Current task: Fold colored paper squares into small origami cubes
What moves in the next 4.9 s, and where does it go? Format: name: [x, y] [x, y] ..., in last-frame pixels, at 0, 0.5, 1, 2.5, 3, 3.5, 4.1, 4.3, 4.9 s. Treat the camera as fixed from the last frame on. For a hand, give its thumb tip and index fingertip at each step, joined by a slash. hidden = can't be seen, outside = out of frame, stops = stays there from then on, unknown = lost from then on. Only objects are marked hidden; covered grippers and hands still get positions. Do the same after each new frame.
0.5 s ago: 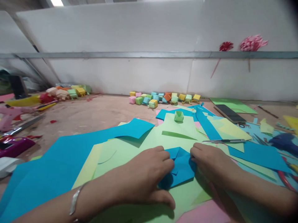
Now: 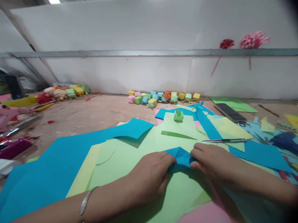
blue folded origami paper: [180, 158] [178, 160] [179, 159] [175, 161] [182, 153] [183, 165] [175, 181] [175, 178] [172, 161]
left hand: [167, 170]/[174, 168] [168, 168]/[167, 163] [167, 167]/[164, 170] [152, 181]/[149, 180] [169, 165]/[170, 159] [163, 165]/[168, 173] [171, 189]/[176, 159] [171, 189]/[177, 159] [158, 162]/[166, 166]
right hand: [190, 163]/[196, 165] [190, 159]/[195, 163] [192, 181]/[191, 187] [197, 180]/[187, 165] [202, 178]/[194, 164] [209, 160]/[206, 167] [185, 169]/[185, 175] [184, 172]/[182, 176] [181, 159]/[178, 158]

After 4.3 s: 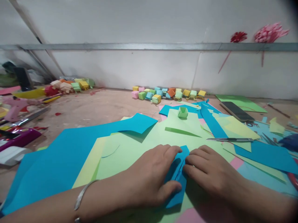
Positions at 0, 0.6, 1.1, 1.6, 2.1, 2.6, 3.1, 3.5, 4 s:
blue folded origami paper: [179, 173] [175, 157] [178, 155] [183, 154] [184, 154] [183, 153] [175, 158] [176, 155] [179, 156]
left hand: [175, 184]/[181, 155] [161, 157]/[170, 161] [172, 161]/[167, 162] [171, 161]/[178, 159] [171, 161]/[177, 158] [173, 166]/[177, 158] [153, 176]/[172, 158] [161, 155]/[168, 156] [163, 156]/[171, 158]
right hand: [188, 168]/[186, 172] [185, 155]/[182, 154] [181, 156]/[182, 146] [187, 165]/[182, 159] [215, 166]/[210, 166] [195, 168]/[184, 158] [197, 168]/[185, 158] [192, 158]/[191, 163] [188, 156]/[188, 153]

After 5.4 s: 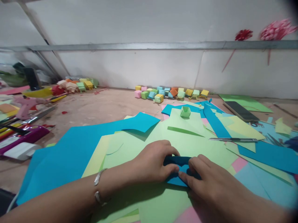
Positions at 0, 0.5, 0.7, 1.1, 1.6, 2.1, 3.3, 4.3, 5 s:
blue folded origami paper: [181, 169] [176, 169] [175, 172] [177, 169] [180, 153] [178, 145] [191, 173] [198, 179] [187, 181]
left hand: [176, 167]/[177, 160] [173, 159]/[175, 159] [173, 159]/[176, 159] [171, 160]/[175, 160] [173, 139]/[174, 132] [191, 166]/[191, 144] [195, 188]/[205, 170] [200, 197]/[212, 179] [177, 166]/[182, 167]
right hand: [193, 180]/[184, 178] [188, 181]/[178, 172] [187, 178]/[180, 175] [187, 172]/[187, 180] [194, 157]/[191, 162] [194, 160]/[184, 161] [199, 160]/[193, 166] [197, 168]/[202, 171] [193, 169]/[196, 171]

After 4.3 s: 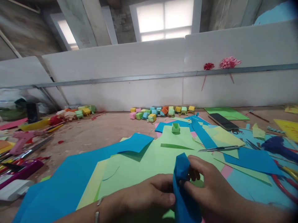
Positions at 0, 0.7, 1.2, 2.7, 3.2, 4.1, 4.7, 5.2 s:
blue folded origami paper: [184, 189] [179, 196] [180, 189] [181, 192] [187, 191] [189, 199] [190, 206] [192, 204]
left hand: [182, 202]/[195, 187] [169, 181]/[174, 182] [176, 176]/[170, 166] [178, 175]/[177, 171] [176, 174]/[173, 172] [179, 173]/[179, 177] [173, 168]/[192, 181] [184, 185]/[189, 189]
right hand: [185, 180]/[189, 182] [184, 183]/[186, 183] [184, 168]/[186, 173] [182, 177]/[173, 175] [178, 172]/[178, 178] [192, 177]/[187, 176] [192, 178]/[188, 186] [192, 178]/[181, 176]

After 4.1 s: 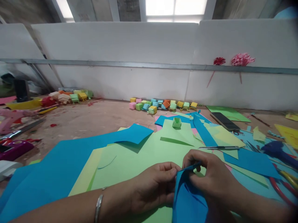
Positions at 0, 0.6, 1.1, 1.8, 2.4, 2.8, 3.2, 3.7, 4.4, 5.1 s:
blue folded origami paper: [189, 196] [189, 203] [192, 202] [193, 198] [185, 204] [178, 208] [181, 212] [179, 211] [183, 207] [183, 196]
left hand: [181, 170]/[179, 173] [176, 164]/[194, 179] [187, 182]/[189, 186] [186, 180]/[189, 183] [180, 184]/[179, 181] [168, 182]/[174, 184] [176, 186]/[174, 189] [171, 182]/[177, 170] [181, 175]/[181, 186] [184, 184]/[190, 167]
right hand: [192, 174]/[187, 173] [191, 175]/[188, 182] [193, 175]/[181, 172] [192, 169]/[181, 163] [185, 175]/[185, 181] [191, 186]/[187, 186] [187, 180]/[183, 188] [183, 180]/[186, 186] [186, 171]/[185, 186] [187, 169]/[182, 174]

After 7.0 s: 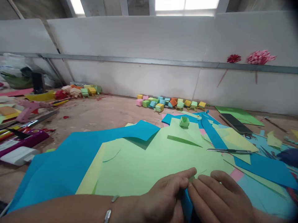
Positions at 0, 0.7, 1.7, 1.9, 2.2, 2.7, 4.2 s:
blue folded origami paper: [187, 203] [188, 204] [196, 208] [200, 199] [188, 151] [195, 165] [176, 165]
right hand: [197, 195]/[189, 197] [197, 186]/[191, 197] [197, 185]/[195, 197] [197, 179]/[187, 172] [205, 148]/[205, 132] [194, 162]/[194, 163] [191, 174]/[185, 177]

